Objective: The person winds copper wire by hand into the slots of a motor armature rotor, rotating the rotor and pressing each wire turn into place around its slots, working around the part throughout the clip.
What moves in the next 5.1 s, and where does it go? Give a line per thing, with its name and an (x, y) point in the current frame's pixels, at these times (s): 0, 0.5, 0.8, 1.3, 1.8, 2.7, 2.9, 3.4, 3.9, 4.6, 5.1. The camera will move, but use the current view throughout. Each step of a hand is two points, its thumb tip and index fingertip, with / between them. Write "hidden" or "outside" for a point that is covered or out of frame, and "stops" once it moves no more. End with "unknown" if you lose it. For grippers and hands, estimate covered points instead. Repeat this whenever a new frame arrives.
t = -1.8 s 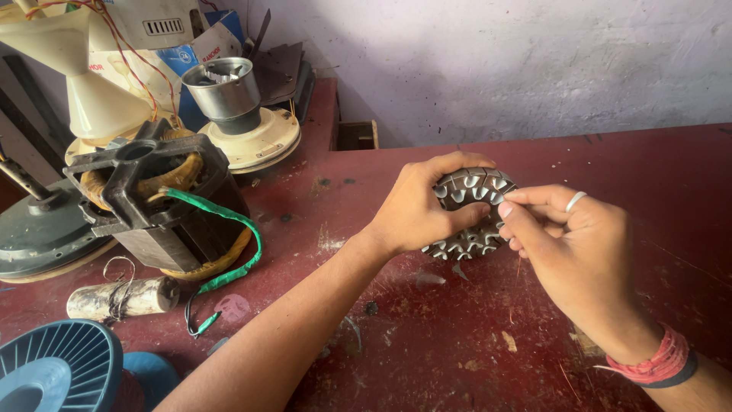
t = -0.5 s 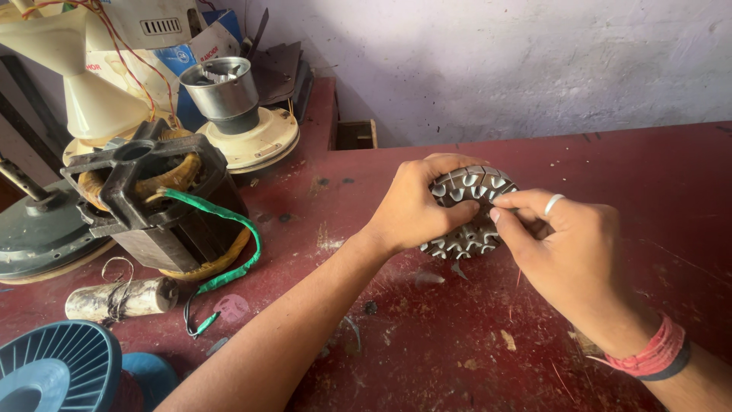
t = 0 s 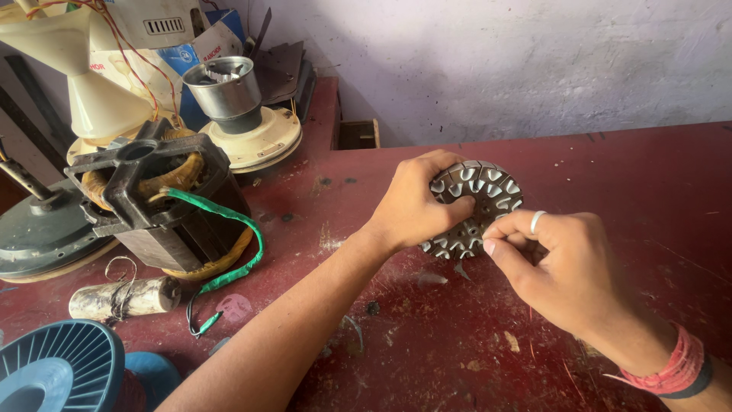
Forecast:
round slotted metal motor rotor: (471, 211) (471, 212) (472, 212) (470, 213) (464, 213) (463, 216) (462, 218) (455, 213) (455, 211) (457, 214) (463, 212)
thin copper wire: (484, 236) (489, 220) (482, 239) (464, 252) (457, 266) (439, 296) (434, 297) (438, 288) (432, 315) (455, 210) (444, 300)
left hand: (466, 205)/(465, 174) (462, 207)/(466, 177) (461, 204)/(464, 176) (484, 201)/(474, 184) (467, 202)/(465, 185) (471, 207)/(480, 184) (473, 198)/(487, 177) (465, 199)/(468, 171) (461, 193)/(464, 171) (469, 182)/(483, 177) (472, 193)/(477, 178)
right hand: (494, 241)/(487, 239) (498, 226)/(493, 216) (493, 246)/(485, 246) (472, 256)/(467, 246) (461, 272)/(459, 278) (438, 304)/(438, 307) (435, 308)/(434, 309) (434, 299)/(439, 303) (409, 402)/outside (460, 220)/(463, 215) outside

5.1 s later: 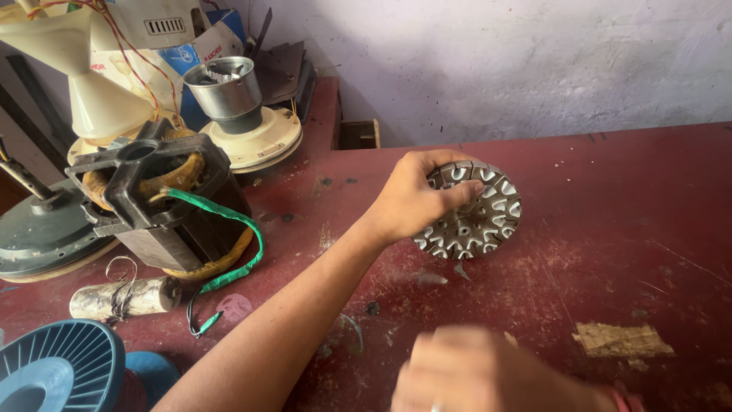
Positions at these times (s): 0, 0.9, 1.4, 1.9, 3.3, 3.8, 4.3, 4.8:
thin copper wire: (450, 298) (471, 201) (467, 211) (452, 310) (533, 168) (560, 157) (533, 172) (505, 180)
left hand: (477, 191)/(481, 176) (469, 177)/(488, 173) (475, 184)/(486, 175) (475, 186)/(489, 177) (494, 209)/(502, 183) (493, 208)/(500, 178) (496, 209)/(505, 161) (499, 213)/(512, 169)
right hand: outside (476, 209)/(480, 198) (471, 217)/(472, 211) outside (535, 172)/(540, 161) (557, 157)/(563, 156) (542, 180)/(538, 168) (513, 195)/(509, 173)

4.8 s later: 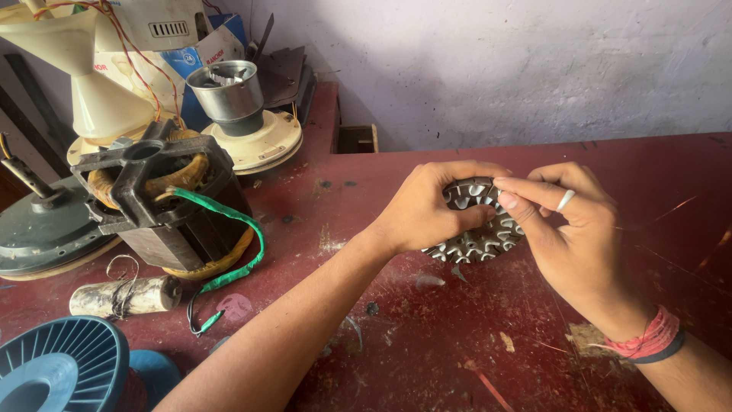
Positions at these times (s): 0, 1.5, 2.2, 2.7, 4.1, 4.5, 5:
thin copper wire: (498, 187) (477, 227) (448, 251) (446, 249) (471, 206) (481, 206) (473, 203)
left hand: (492, 218)/(505, 176) (462, 205)/(476, 178) (453, 198)/(474, 172) (472, 210)/(480, 176) (460, 191)/(480, 170) (467, 199)/(489, 177) (456, 198)/(481, 179)
right hand: (505, 201)/(502, 180) (480, 233)/(481, 233) (458, 260)/(455, 251) (455, 259)/(452, 248) (503, 212)/(522, 155) (496, 211)/(514, 156) (481, 209)/(496, 173)

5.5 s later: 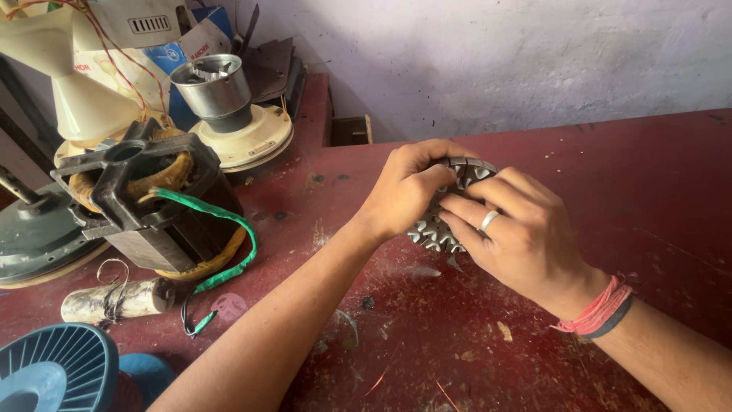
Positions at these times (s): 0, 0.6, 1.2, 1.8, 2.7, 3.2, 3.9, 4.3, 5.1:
round slotted metal motor rotor: (455, 205) (464, 204) (460, 205) (461, 206) (459, 201) (460, 205) (458, 205) (463, 205) (473, 212)
thin copper wire: (441, 206) (418, 280) (454, 296) (469, 190) (437, 240) (427, 320) (457, 205) (510, 173) (519, 163)
left hand: (444, 174)/(471, 163) (463, 191)/(474, 166) (458, 190)/(472, 167) (454, 186)/(473, 165) (460, 184)/(471, 164) (456, 181)/(470, 163) (455, 186)/(470, 165) (468, 199)/(473, 165) (481, 214)/(504, 173)
right hand: (450, 219)/(449, 205) (437, 282)/(433, 284) (516, 201)/(529, 172) (480, 192)/(495, 147) (447, 234)/(445, 241) (414, 388)/(403, 395) (463, 215)/(460, 206) (516, 174)/(519, 164) (521, 163)/(529, 158)

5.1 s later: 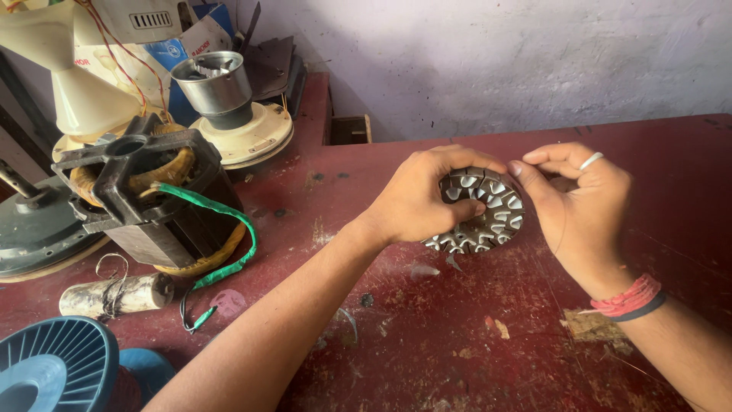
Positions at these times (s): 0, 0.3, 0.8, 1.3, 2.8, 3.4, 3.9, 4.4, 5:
round slotted metal motor rotor: (471, 211) (472, 210) (469, 209) (461, 206) (464, 203) (461, 201) stops
thin copper wire: (517, 162) (504, 164) (493, 181) (469, 203) (442, 268) (425, 281) (425, 306) (419, 301) (419, 309)
left hand: (479, 212)/(502, 172) (475, 211)/(496, 154) (474, 207)/(489, 167) (470, 199)/(477, 163) (465, 176)/(461, 172) (466, 186)/(469, 160) (456, 189)/(460, 160) (459, 188)/(471, 168) (466, 189)/(477, 131)
right hand: (519, 163)/(526, 158) (514, 168)/(510, 157) (496, 189)/(507, 170) (476, 214)/(474, 195) (433, 273)/(456, 281) (418, 287)/(427, 281) (404, 302)/(409, 284) (411, 298)/(412, 293) (405, 297)/(415, 294)

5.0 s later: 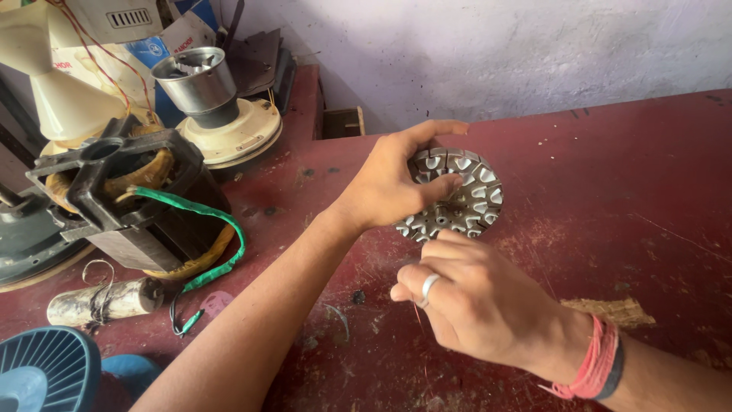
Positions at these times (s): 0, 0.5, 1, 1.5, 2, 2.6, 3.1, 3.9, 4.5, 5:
thin copper wire: (414, 304) (402, 329) (406, 293) (418, 302) (410, 304) (417, 320) (444, 192) (400, 306) (402, 320) (405, 303)
left hand: (457, 186)/(466, 128) (455, 179)/(468, 161) (443, 154)/(463, 153) (447, 155)/(471, 150) (446, 155)/(466, 147) (442, 154)/(462, 151) (440, 170)/(462, 154) (448, 174)/(455, 153) (443, 175)/(457, 159) (436, 166)/(455, 144)
right hand: (401, 293)/(410, 290) outside (459, 225)/(438, 195) (444, 210)/(455, 209) (432, 296)/(433, 302) (432, 280)/(408, 257) (451, 195)/(454, 187) (417, 305)/(418, 310) (485, 166)/(512, 114) (462, 178)/(479, 140)

